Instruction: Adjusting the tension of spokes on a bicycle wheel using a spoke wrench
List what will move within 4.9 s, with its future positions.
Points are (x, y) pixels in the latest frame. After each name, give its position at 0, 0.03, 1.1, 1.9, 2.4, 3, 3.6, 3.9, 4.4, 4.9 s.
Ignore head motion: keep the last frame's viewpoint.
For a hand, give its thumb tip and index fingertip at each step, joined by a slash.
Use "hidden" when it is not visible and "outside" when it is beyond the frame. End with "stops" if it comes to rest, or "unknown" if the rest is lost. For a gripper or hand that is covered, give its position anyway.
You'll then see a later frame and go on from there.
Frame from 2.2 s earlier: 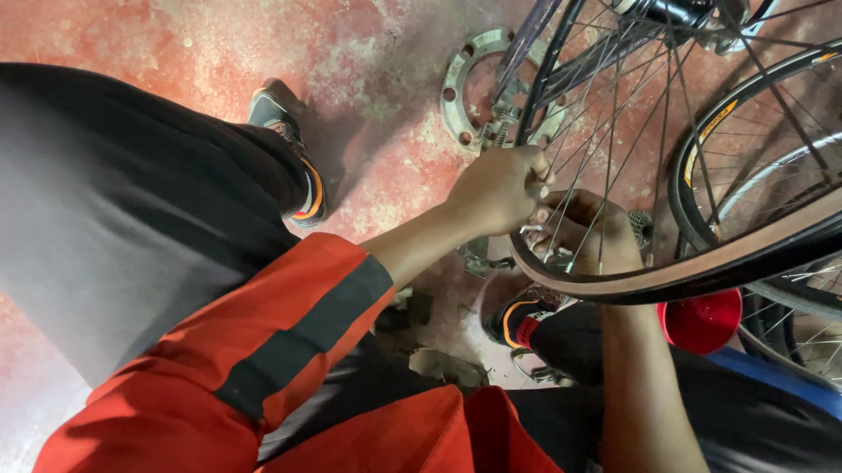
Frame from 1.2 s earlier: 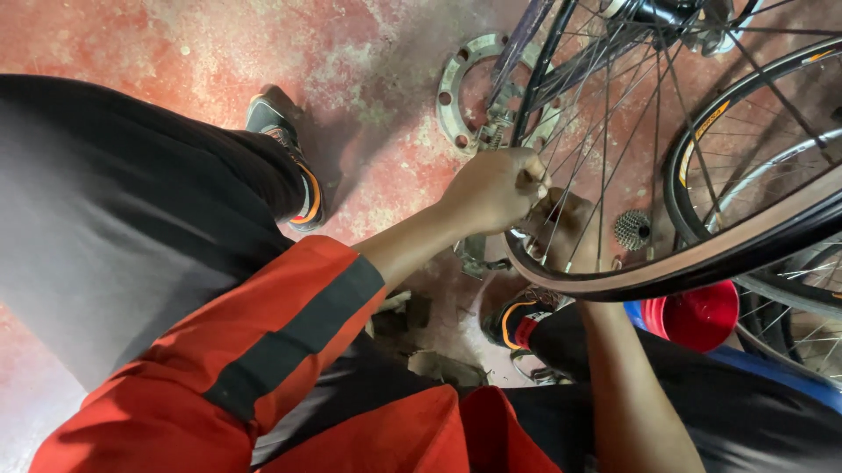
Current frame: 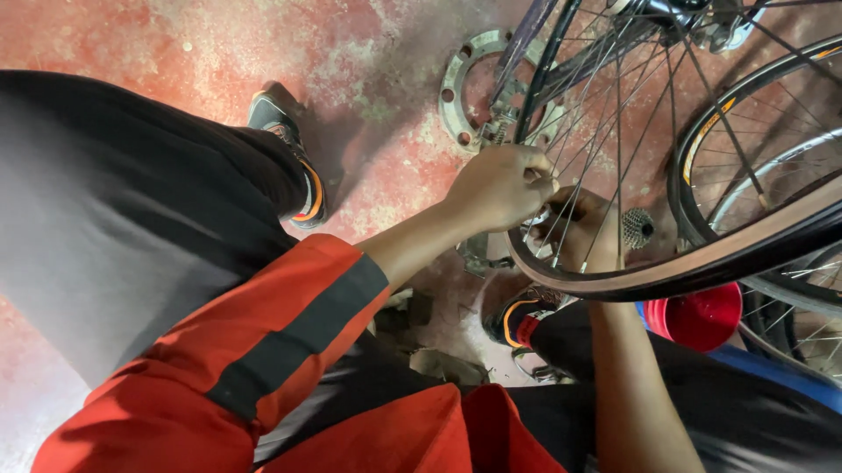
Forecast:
bicycle wheel with tan-walled tire: (675, 138) (675, 138) (678, 139) (677, 135) (675, 138) (686, 140) (673, 135) (674, 132) (673, 136) (661, 151)
small metal spoke wrench: (539, 229) (539, 229) (541, 228) (549, 221) (539, 230) (577, 197) stops
left hand: (547, 185)/(552, 182) (546, 186)/(552, 182) (551, 190)/(553, 184) (555, 197)/(549, 181) (547, 185)/(546, 180) (645, 128)/(632, 144) (588, 139)/(574, 140) (581, 141)/(577, 145) (587, 141)/(627, 119) (595, 129)/(660, 76)
right hand: (560, 211)/(553, 200) (556, 213)/(552, 199) (545, 201)/(552, 199) (557, 190)/(554, 187) (575, 186)/(564, 182) (592, 190)/(599, 181) (587, 195)/(586, 184) (585, 195)/(584, 185) stops

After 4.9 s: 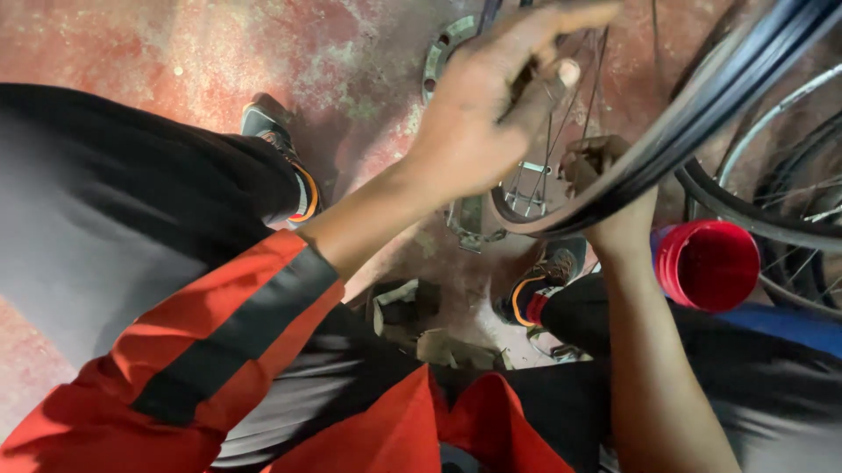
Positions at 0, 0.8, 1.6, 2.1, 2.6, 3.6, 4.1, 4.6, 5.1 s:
bicycle wheel with tan-walled tire: (625, 92) (602, 120) (575, 129) (517, 111) (506, 102) (593, 83) (548, 99) (595, 87) (630, 69)
left hand: (556, 83)/(605, 11) (558, 80)/(537, 91) (525, 108)/(551, 95) (491, 134)/(506, 131) (478, 130)/(501, 125) (526, 128)/(530, 125) (512, 37)/(510, 87) (521, 86)/(528, 88) (455, 192)/(462, 189)
right hand: (573, 161)/(573, 157) (577, 163)/(575, 172) (558, 177)/(560, 166) (543, 209)/(547, 207) (543, 186)/(539, 205) (561, 194)/(575, 199) (564, 174)/(570, 182) (569, 178)/(577, 184) (565, 176)/(570, 182)

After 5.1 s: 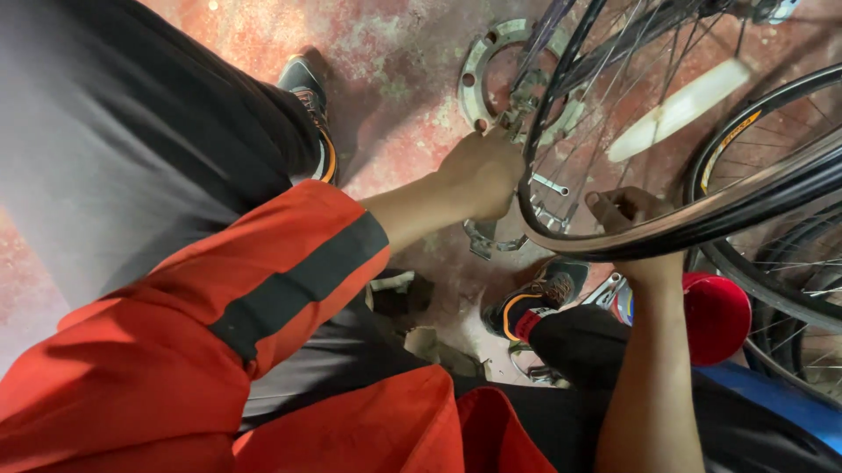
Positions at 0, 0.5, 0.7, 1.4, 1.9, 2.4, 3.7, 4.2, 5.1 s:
small metal spoke wrench: hidden hidden hidden hidden hidden hidden hidden (577, 209) (556, 217)
left hand: (486, 191)/(493, 191) (509, 185)/(502, 178) (528, 176)/(524, 161) (575, 112)/(590, 127) (584, 126)/(591, 117) (590, 123)/(659, 97) (563, 154)/(572, 151) (566, 153)/(569, 155) (571, 156)/(570, 159)
right hand: (597, 201)/(598, 209) (589, 201)/(599, 204) (589, 199)/(600, 205) (594, 208)/(595, 214) (591, 209)/(591, 214) (585, 209)/(588, 212) (583, 203)/(592, 210) (576, 203)/(580, 190) (549, 188)/(564, 187)

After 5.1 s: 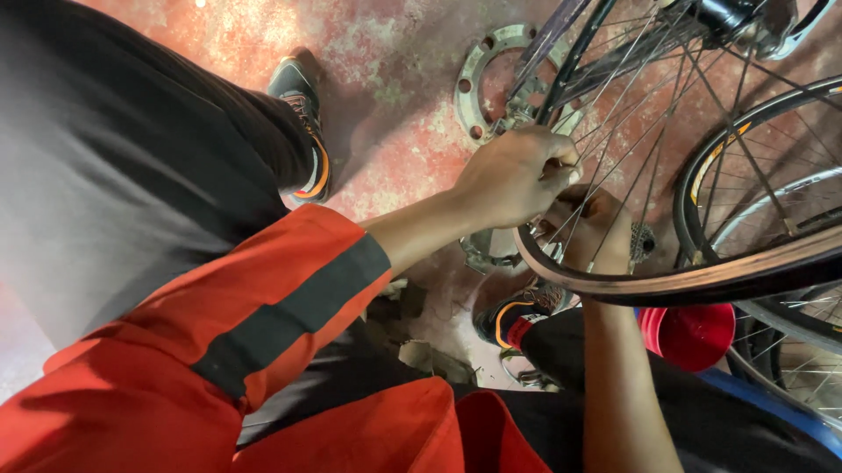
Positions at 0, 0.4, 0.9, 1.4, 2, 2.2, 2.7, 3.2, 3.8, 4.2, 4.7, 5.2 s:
small metal spoke wrench: (547, 229) (548, 231) (550, 230) (556, 227) (559, 228) (558, 228) (575, 191) (585, 193) (586, 202) stops
left hand: (565, 176)/(565, 177) (565, 176)/(564, 182) (567, 178)/(569, 179) (573, 181)/(579, 180) (576, 189)/(568, 171) (576, 188)/(573, 175) (551, 173)/(556, 176) (561, 174)/(554, 180) (629, 136)/(594, 161) (634, 151)/(672, 113) (661, 148)/(708, 101) (600, 150)/(577, 176)
right hand: (542, 200)/(556, 199) (540, 202)/(555, 202) (549, 211)/(552, 206) (555, 210)/(563, 204) (553, 209)/(568, 203) (547, 210)/(567, 204) (572, 191)/(598, 184) (589, 194)/(607, 188) (593, 201)/(602, 187) (590, 204)/(601, 185) (593, 198)/(600, 192) (588, 194)/(601, 186)

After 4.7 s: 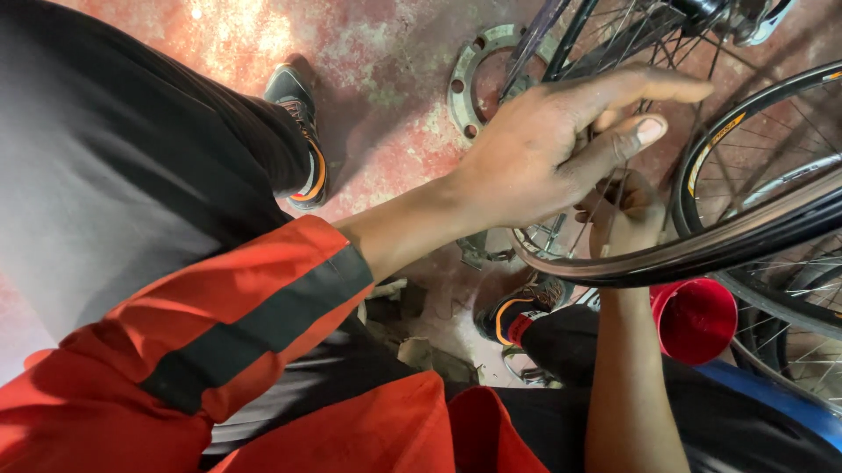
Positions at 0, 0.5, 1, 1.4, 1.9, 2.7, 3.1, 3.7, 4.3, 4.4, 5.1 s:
small metal spoke wrench: (581, 192) (580, 190) (578, 191) (575, 191) (582, 188) (555, 199) (542, 214) (538, 216) (544, 218) stops
left hand: (652, 133)/(697, 82) (593, 138)/(572, 166) (549, 151)/(542, 154) (562, 155)/(558, 177) (554, 148)/(556, 140) (551, 146)/(553, 147) (546, 169)/(555, 164) (546, 177)/(550, 171) (556, 182)/(556, 177) (560, 178)/(563, 178) (555, 172)/(575, 157)
right hand: (592, 188)/(598, 182) (587, 185)/(600, 176) (584, 184)/(596, 174) (582, 186)/(595, 178) (591, 185)/(602, 174) (561, 192)/(572, 182) (549, 198)/(559, 186) (551, 200)/(555, 190) (546, 202)/(556, 189) stops

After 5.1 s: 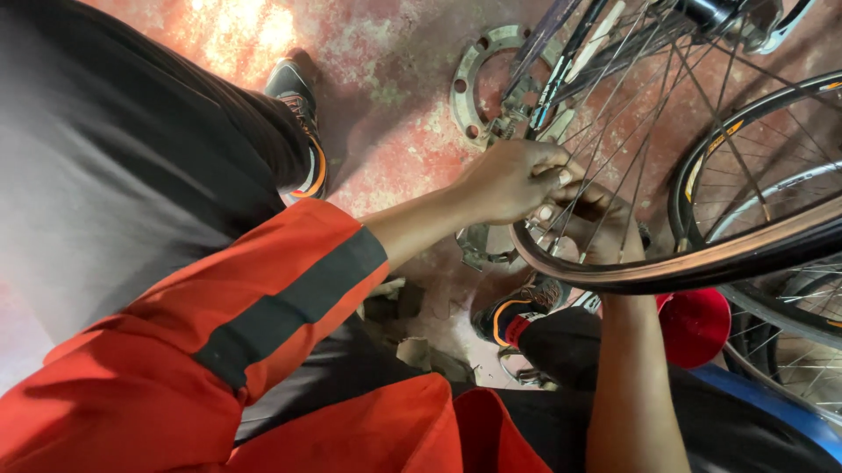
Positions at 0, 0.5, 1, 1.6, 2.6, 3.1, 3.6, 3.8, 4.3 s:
bicycle wheel with tan-walled tire: (679, 138) (683, 136) (681, 140) (687, 131) (689, 146) (691, 150) (693, 149) (690, 149) (684, 140)
small metal spoke wrench: (547, 222) (541, 220) (547, 220) (565, 199) (540, 212) (539, 217) stops
left hand: (557, 177)/(577, 162) (561, 174)/(580, 159) (569, 185)/(578, 177) (558, 185)/(565, 169) (554, 185)/(560, 172) (555, 183)/(559, 176) (559, 183)/(559, 176) (556, 185)/(558, 175) (569, 178)/(573, 169)
right hand: (546, 206)/(559, 193) (538, 205)/(556, 196) (521, 198)/(544, 193) (551, 201)/(579, 204) (556, 211)/(559, 200) (543, 209)/(544, 198) (543, 212)/(545, 203) (545, 210)/(548, 201) (540, 221)/(545, 209)

